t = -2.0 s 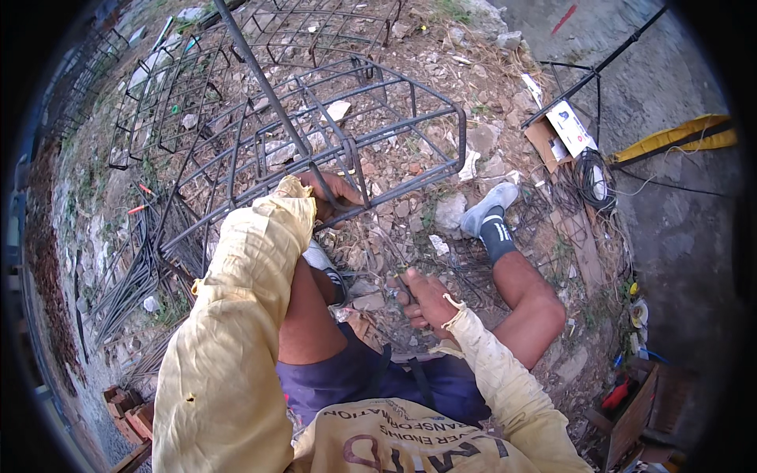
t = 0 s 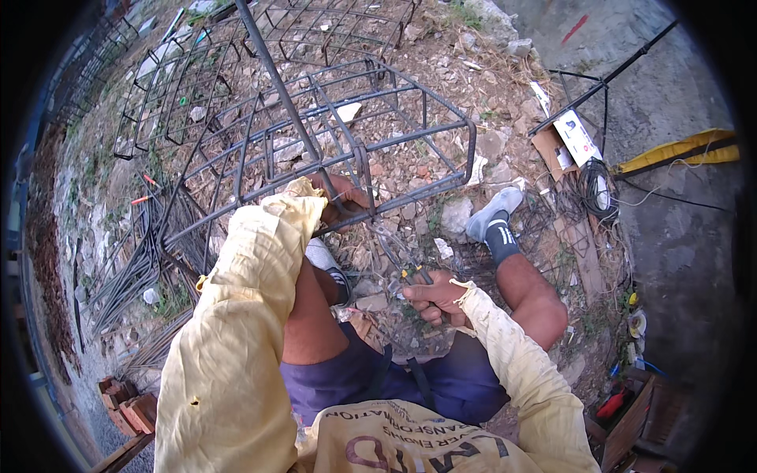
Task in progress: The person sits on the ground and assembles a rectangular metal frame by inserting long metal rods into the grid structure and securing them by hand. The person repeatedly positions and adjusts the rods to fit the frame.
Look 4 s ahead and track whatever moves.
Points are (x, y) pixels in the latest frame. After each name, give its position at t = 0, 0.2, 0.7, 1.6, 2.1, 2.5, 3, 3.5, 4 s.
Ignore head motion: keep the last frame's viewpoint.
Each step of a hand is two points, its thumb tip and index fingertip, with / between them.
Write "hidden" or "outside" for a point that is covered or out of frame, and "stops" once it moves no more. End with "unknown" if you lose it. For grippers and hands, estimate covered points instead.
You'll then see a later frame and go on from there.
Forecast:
rectangular rebar grid frame: (325, 148) (326, 149) (322, 148) (322, 154) (316, 155) (321, 174) (319, 187) (311, 192) (318, 187)
long dark rebar rod: (286, 101) (271, 116) (273, 110) (311, 119) (317, 78) (258, 170) (253, 285) (261, 328) (239, 316)
metal wire-tying pliers: (405, 270) (405, 267) (403, 259) (387, 304) (380, 293) (385, 327) (395, 332) (387, 344) hidden
left hand: (358, 219)/(372, 215) (357, 223)/(373, 218) (351, 225)/(370, 217) (364, 216)/(365, 222) (357, 219)/(352, 229) (358, 222)/(358, 234) (338, 239)/(342, 253) (338, 272)/(331, 278) (347, 280)/(329, 274)
right hand: (405, 291)/(419, 295) (410, 290)/(425, 273) (413, 283)/(425, 263) (389, 300)/(389, 307) (371, 296)/(374, 304) (377, 310)/(374, 320) (394, 316)/(390, 322) (385, 328)/(385, 334) (380, 328)/(385, 330)

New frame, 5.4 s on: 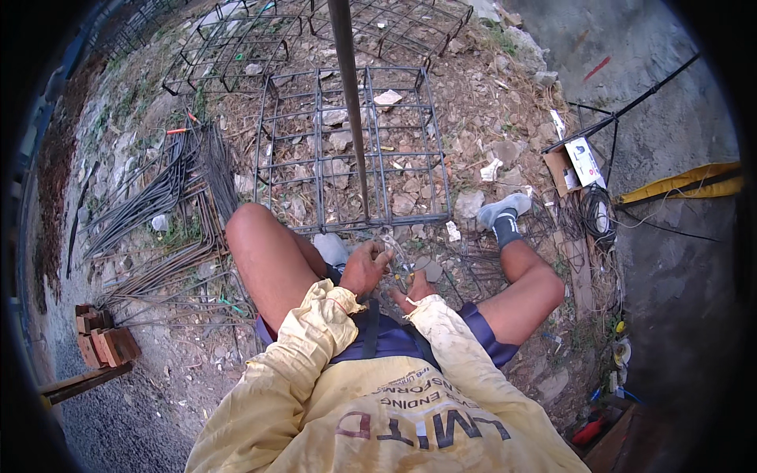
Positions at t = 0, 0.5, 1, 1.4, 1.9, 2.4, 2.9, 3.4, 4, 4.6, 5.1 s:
rectangular rebar grid frame: (351, 151) (351, 151) (351, 151) (343, 143) (354, 149) (392, 130) (379, 133) stops
long dark rebar rod: (351, 95) (351, 95) (351, 95) (205, 167) (337, 190) (355, 134) (424, 85) stops
metal wire-tying pliers: (400, 263) (417, 279) (488, 192) (460, 186) (443, 184) (484, 164) (497, 171) (440, 186) (358, 245) hidden hidden
left hand: (391, 252)/(383, 252) (351, 232)/(351, 246) (310, 188)/(319, 198) (300, 196)/(297, 198) (312, 180)/(316, 191) (345, 157)/(349, 162) (305, 175)/(314, 177) (317, 223)/(328, 217) (312, 196)/(314, 181) (232, 247)/(238, 251) (210, 249)/(216, 257)
right hand: (390, 288)/(412, 274) (420, 288)/(428, 284) (496, 211)/(504, 203) (463, 183)/(473, 182) (438, 180)/(442, 183) (483, 159)/(488, 163) (497, 164)/(493, 170) (432, 194)/(435, 181) (354, 255)/(348, 248) (365, 198)/(365, 205) (371, 240)/(375, 244)

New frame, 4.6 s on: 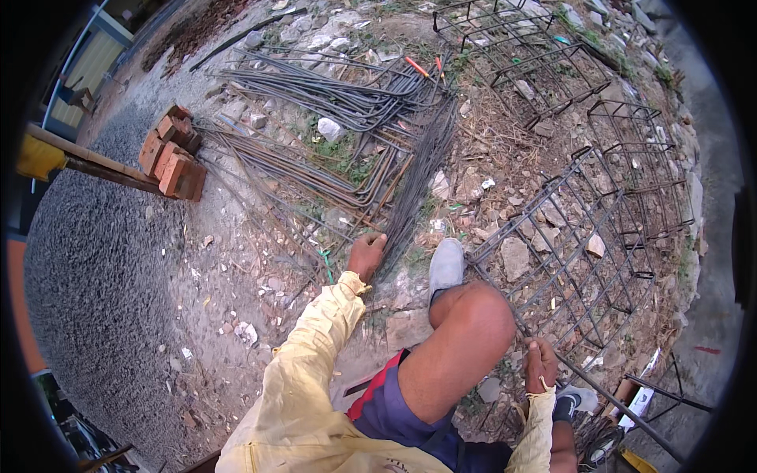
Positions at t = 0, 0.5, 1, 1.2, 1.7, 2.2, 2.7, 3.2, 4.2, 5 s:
L-shaped gray rebar rod: hidden hidden hidden hidden hidden hidden (360, 129) (297, 126) hidden (689, 331)
metal wire-tying pliers: hidden hidden (501, 382) (490, 382) (505, 397) hidden hidden hidden hidden hidden
rusty bent rebar rod: hidden (365, 201) (349, 199) (327, 175) (326, 165) (359, 171) hidden hidden hidden hidden
left hand: (391, 235)/(390, 238) (360, 197)/(357, 207) (348, 196)/(348, 200) (323, 171)/(326, 175) (315, 163)/(324, 158) (364, 169)/(360, 171) (361, 128)/(363, 132) (307, 147)/(315, 153) unknown
right hand: (538, 343)/(530, 342) (499, 357)/(497, 359) (493, 383)/(492, 385) (485, 382)/(483, 382) (488, 397)/(486, 397) (494, 366)/(493, 369) (493, 376)/(493, 382) (485, 396)/(485, 402) (612, 414)/(605, 411) unknown

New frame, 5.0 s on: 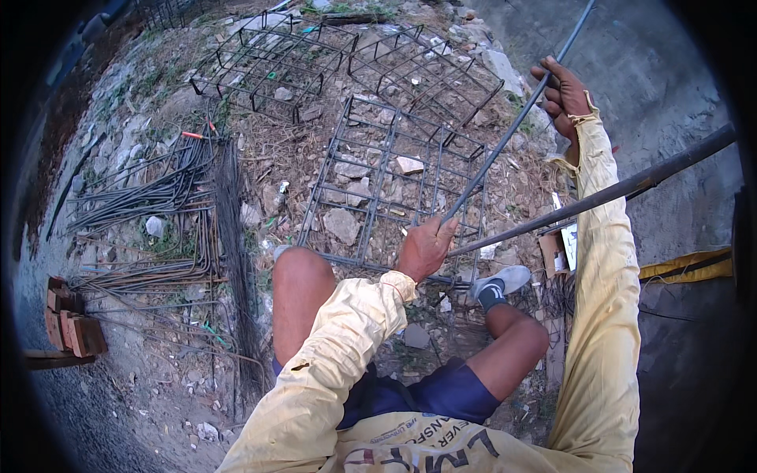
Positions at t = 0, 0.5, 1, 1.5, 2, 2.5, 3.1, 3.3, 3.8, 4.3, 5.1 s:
long dark rebar rod: (597, 199) (597, 199) (597, 199) (597, 199) (567, 211) (577, 206) (582, 194) (574, 186) (574, 184) (553, 173) (503, 218)
L-shaped gray rebar rod: (503, 142) (491, 138) (501, 124) (509, 144) (512, 145) (517, 152) (476, 120) (462, 105) (480, 113) (472, 110) (394, 50)
left hand: (454, 222)/(443, 233) (438, 231)/(432, 239) (422, 245)/(413, 244) (420, 245)/(413, 250) (416, 250)/(407, 254) (417, 257)/(406, 260) (409, 263)/(398, 264) (404, 264)/(393, 264) (401, 271)/(392, 268) (398, 274)/(389, 269) (388, 194)/(382, 176)
right hand: (549, 57)/(538, 64) (518, 72)/(513, 82) (493, 109)/(485, 132) (491, 139)/(479, 163) (478, 149)/(469, 166) (446, 169)/(440, 180) (426, 147)/(427, 159) (421, 135)/(423, 145) (426, 144)/(428, 150) (424, 142)/(423, 152) (415, 146)/(412, 155)

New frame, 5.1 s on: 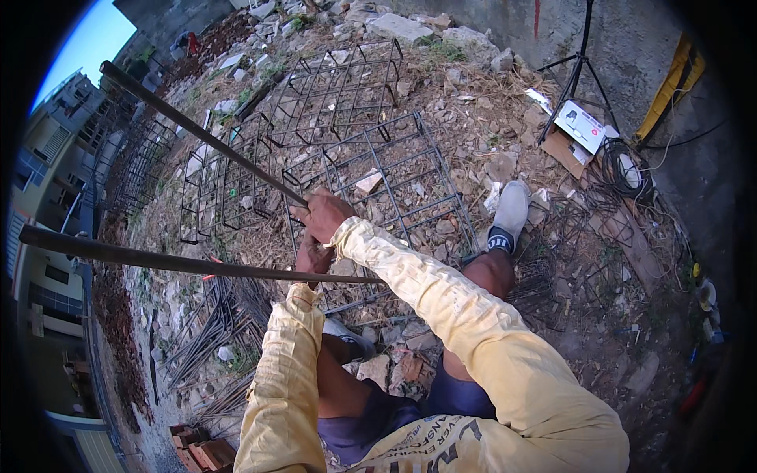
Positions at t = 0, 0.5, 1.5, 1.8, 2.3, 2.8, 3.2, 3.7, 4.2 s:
L-shaped gray rebar rod: (231, 154) (215, 216) (259, 162) (256, 159) (261, 168) (248, 190) (288, 188) (254, 179) (237, 200)
left hand: (333, 241)/(322, 229) (335, 237)/(328, 231) (339, 210)/(339, 215) (344, 210)/(344, 213) (361, 210)/(361, 212) (343, 220)/(345, 221) (353, 231)/(353, 232) (345, 227)/(345, 227) (348, 227)/(348, 227)
right hand: (293, 208)/(308, 209) (281, 238)/(294, 234) (407, 146)/(412, 151) (414, 139)/(421, 146) (394, 148)/(401, 154) (405, 149)/(411, 150) (403, 158)/(411, 160) (424, 159)/(431, 164) (422, 159)/(429, 159)

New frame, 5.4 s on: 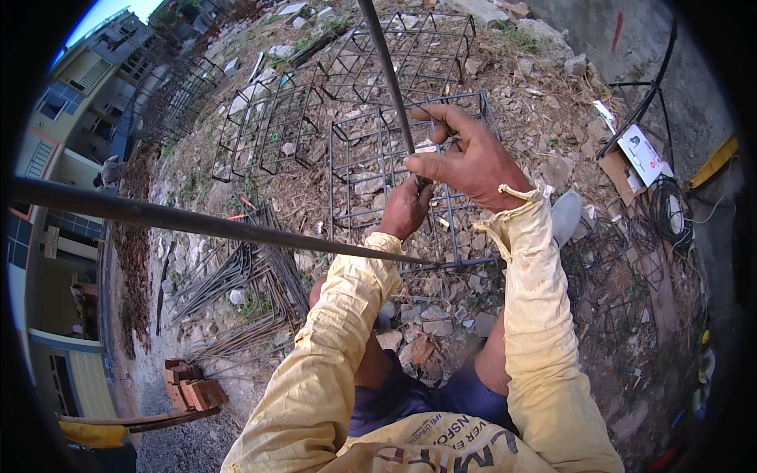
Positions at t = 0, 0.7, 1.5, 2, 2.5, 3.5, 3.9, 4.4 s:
rectangular rebar grid frame: (408, 189) (408, 189) (403, 197) (399, 207) (399, 208) (444, 210) (452, 209) (460, 215)
long dark rebar rod: (225, 228) (225, 228) (232, 143) (194, 272) (241, 336) (434, 298) (432, 293) (463, 307)
L-shaped gray rebar rod: (402, 118) (401, 94) (373, 54) (403, 94) (405, 101) (429, 196) (442, 201) (430, 199)
left hand: (430, 190)/(428, 185) (423, 279)/(426, 256) (432, 238)/(426, 233) (425, 273)/(421, 266) (437, 295)/(439, 285) (375, 185)/(383, 199) (377, 182)/(384, 198) (393, 195)/(392, 195)
right hand: (411, 162)/(422, 121) (377, 77)/(391, 85) (360, 62)/(368, 74) (391, 75)/(395, 91) (396, 80)/(397, 94) (470, 121)/(469, 140) (487, 127)/(483, 148) (435, 129)/(439, 150)

